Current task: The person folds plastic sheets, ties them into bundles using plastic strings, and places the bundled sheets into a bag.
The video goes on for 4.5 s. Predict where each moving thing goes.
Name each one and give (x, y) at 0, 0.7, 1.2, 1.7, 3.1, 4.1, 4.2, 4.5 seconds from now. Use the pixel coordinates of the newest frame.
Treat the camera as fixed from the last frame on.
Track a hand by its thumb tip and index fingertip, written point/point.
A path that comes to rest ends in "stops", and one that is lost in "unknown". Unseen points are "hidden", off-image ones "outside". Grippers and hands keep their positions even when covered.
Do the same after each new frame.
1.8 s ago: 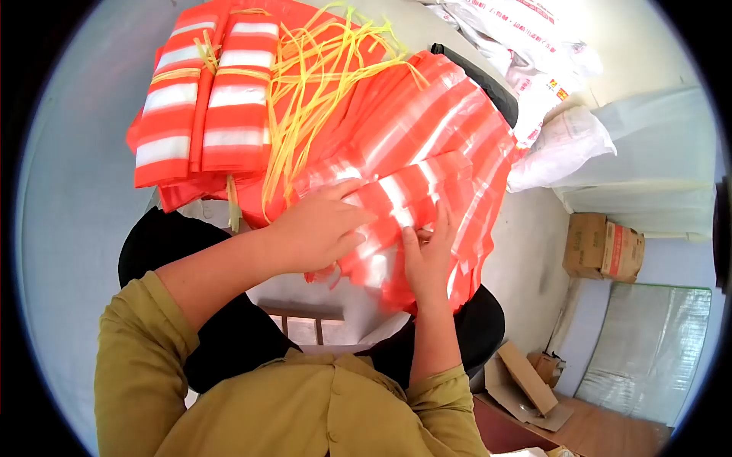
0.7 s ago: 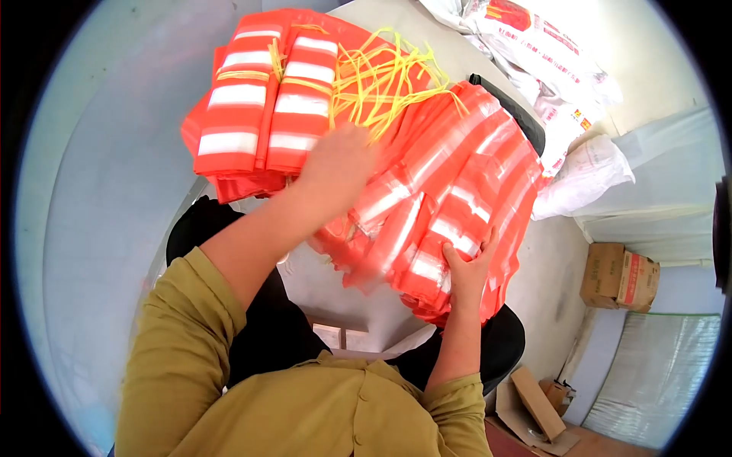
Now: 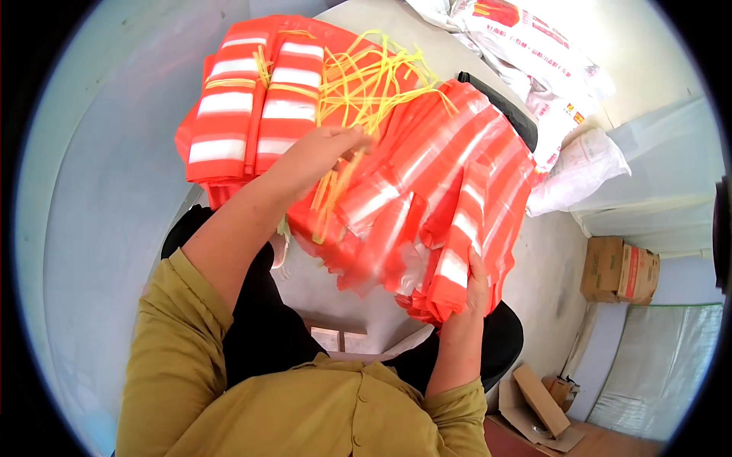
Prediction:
folded red-and-white striped plastic bag bundle: (462, 233) (445, 233) (439, 236) (441, 235) (433, 237) (434, 230) stops
yellow plastic string: (357, 158) (423, 173) (411, 177) (420, 202) (464, 196) (456, 216) stops
left hand: (360, 131)/(370, 144) (442, 195)/(449, 196) (428, 226)/(428, 204) (419, 199)/(414, 190) (455, 205)/(475, 159) (448, 214)/(446, 210) (450, 211)/(447, 207) (448, 208)/(444, 204)
right hand: (469, 247)/(459, 233) (455, 242)/(441, 224) (443, 267)/(446, 252) (475, 239)/(475, 243) (451, 202)/(439, 203) (461, 216)/(456, 206) (459, 218)/(453, 211) (452, 222)/(445, 220)

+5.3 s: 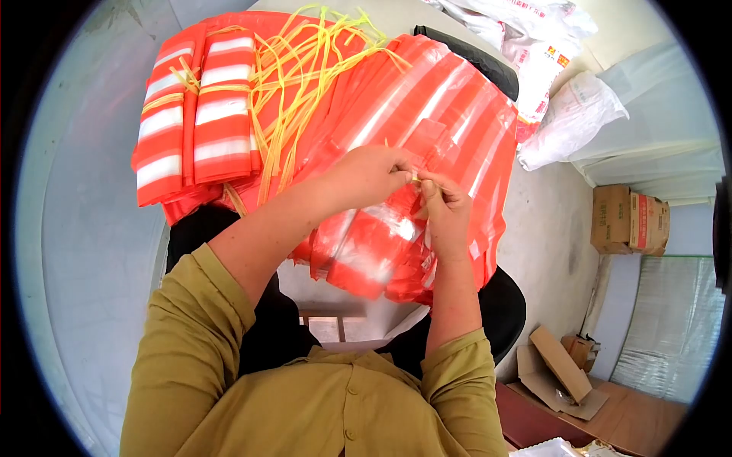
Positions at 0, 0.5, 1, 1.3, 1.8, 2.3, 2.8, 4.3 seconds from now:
yellow plastic string: (415, 182) (416, 191) (415, 194) (417, 192) (414, 195) (414, 197) (413, 192) (411, 189)
left hand: (407, 178)/(402, 177) (400, 181)/(386, 171) (400, 188)/(397, 182) stops
right hand: (423, 182)/(415, 173) (434, 201)/(427, 198) (438, 202)/(438, 199) (465, 189)/(471, 178) (425, 192)/(429, 183) (408, 194)/(417, 172) (418, 195)/(423, 168) (426, 204)/(423, 191)

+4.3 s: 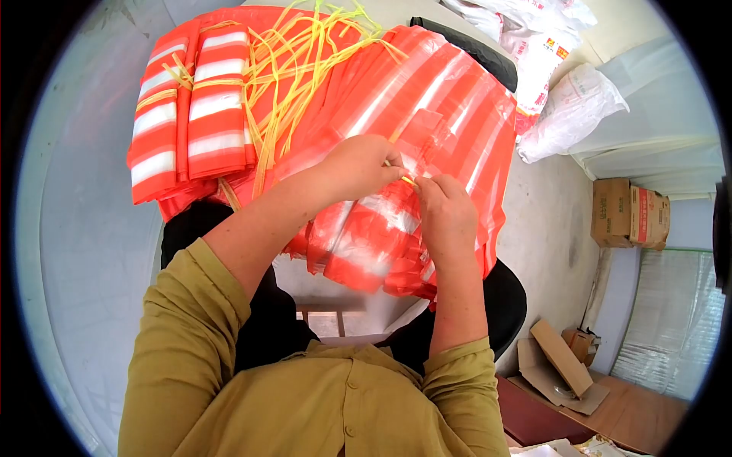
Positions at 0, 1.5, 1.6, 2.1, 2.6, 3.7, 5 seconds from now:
folded red-and-white striped plastic bag bundle: (391, 198) (390, 198) (389, 199) (388, 201) (391, 205) (392, 205) (383, 211)
yellow plastic string: (408, 181) (394, 177) (395, 180) (403, 183) (413, 174) (402, 189) (392, 190)
left hand: (400, 173)/(394, 172) (385, 169)/(369, 162) (385, 177)/(369, 175) (409, 161)/(417, 154) (403, 179)/(401, 173) (397, 179)/(391, 180) (380, 191)/(390, 194)
right hand: (424, 196)/(420, 183) (410, 176)/(403, 176) (400, 182)/(398, 177) (406, 180)/(400, 175) (410, 181)/(413, 176) (411, 193)/(409, 187) (387, 253)/(416, 210)

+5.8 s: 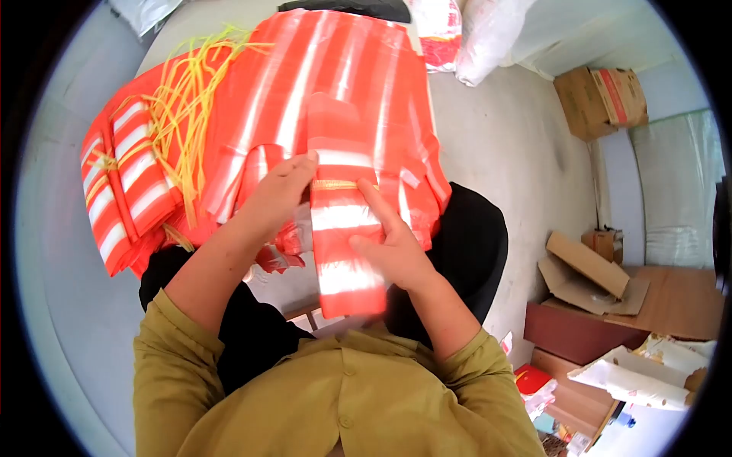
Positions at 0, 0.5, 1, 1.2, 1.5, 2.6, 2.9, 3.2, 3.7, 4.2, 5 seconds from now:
folded red-and-white striped plastic bag bundle: (344, 203) (571, 270) (457, 301) (457, 300) (461, 297) (460, 291) hidden hidden hidden hidden hidden
yellow plastic string: (341, 184) (577, 254) (454, 298) (454, 298) (458, 296) (455, 298) hidden hidden hidden hidden hidden
stack of red-and-white striped plastic bags: (337, 86) (337, 86) (337, 86) (337, 86) (337, 86) (337, 86) (337, 86) (337, 86) (327, 97) (331, 82) (332, 117)
left hand: (312, 153)/(327, 164) (314, 167)/(316, 127) (307, 164)/(315, 126) (307, 164)/(314, 126) (309, 164)/(317, 126) (311, 166)/(321, 128) (321, 172)/(317, 129) (288, 151)/(292, 116) (237, 145)/(237, 119) (229, 128)/(228, 106) (234, 197)/(235, 150)
right hand: (351, 242)/(360, 183) (569, 293)/(581, 263) (450, 321)/(457, 303) (450, 316)/(459, 299) (458, 310)/(467, 293) (432, 316)/(442, 305) (436, 306)/(440, 297) (495, 266)/(504, 258) (339, 187)/(325, 177) (340, 133)/(332, 134) (353, 193)/(350, 184)

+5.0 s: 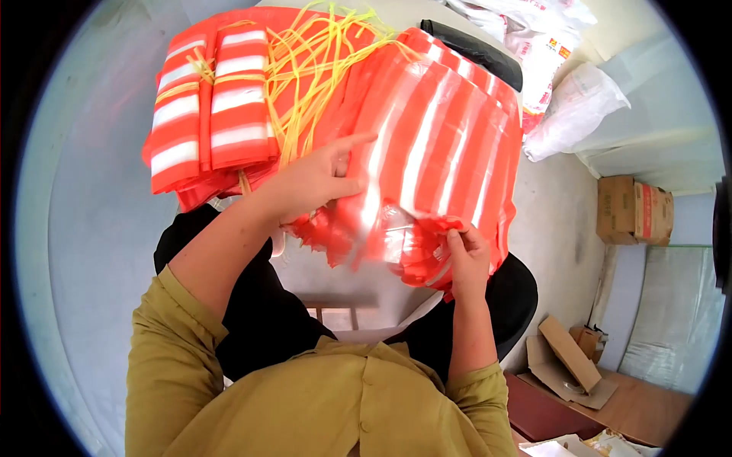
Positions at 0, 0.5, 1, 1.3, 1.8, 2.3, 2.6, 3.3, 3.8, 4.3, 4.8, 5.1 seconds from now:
left hand: (365, 186)/(374, 141) (348, 202)/(367, 179) (368, 209)/(370, 200) (382, 205)/(373, 200) (384, 202)/(374, 197) (377, 208)/(377, 194) (376, 192)/(376, 173) (394, 218)/(407, 213) (395, 225)/(419, 213) (413, 210)/(409, 202) (406, 219)/(415, 206) (399, 228)/(419, 223)
right hand: (451, 229)/(449, 219) (364, 255)/(360, 231) (415, 241)/(405, 220) (405, 242)/(425, 203) (429, 215)/(445, 192) (421, 212)/(416, 190) (435, 207)/(435, 199) (442, 229)/(442, 214) (438, 236)/(441, 230) (509, 224)/(508, 207) (477, 269)/(471, 245) (459, 295)/(451, 286)

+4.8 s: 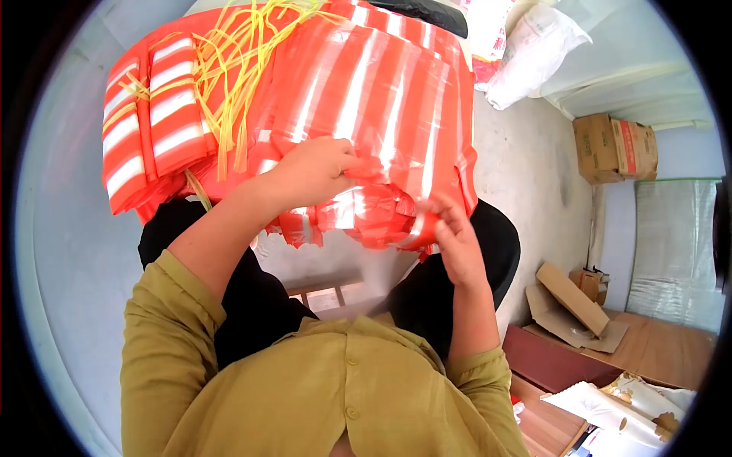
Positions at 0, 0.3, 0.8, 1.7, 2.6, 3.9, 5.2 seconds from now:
stack of red-and-white striped plastic bags: (376, 114) (374, 117) (367, 105) (368, 106) (372, 107) (362, 135) (358, 137)
left hand: (349, 181)/(358, 167) (344, 192)/(366, 183) (336, 194)/(354, 186) (341, 197)/(353, 188) (343, 184)/(354, 167) (296, 152)/(299, 132) (300, 178)/(312, 143)
right hand: (436, 219)/(428, 196) (423, 251)/(414, 243) (397, 166)/(387, 152) (380, 164)/(366, 140) (373, 196)/(368, 170) (395, 161)/(399, 166) (425, 213)/(416, 184)

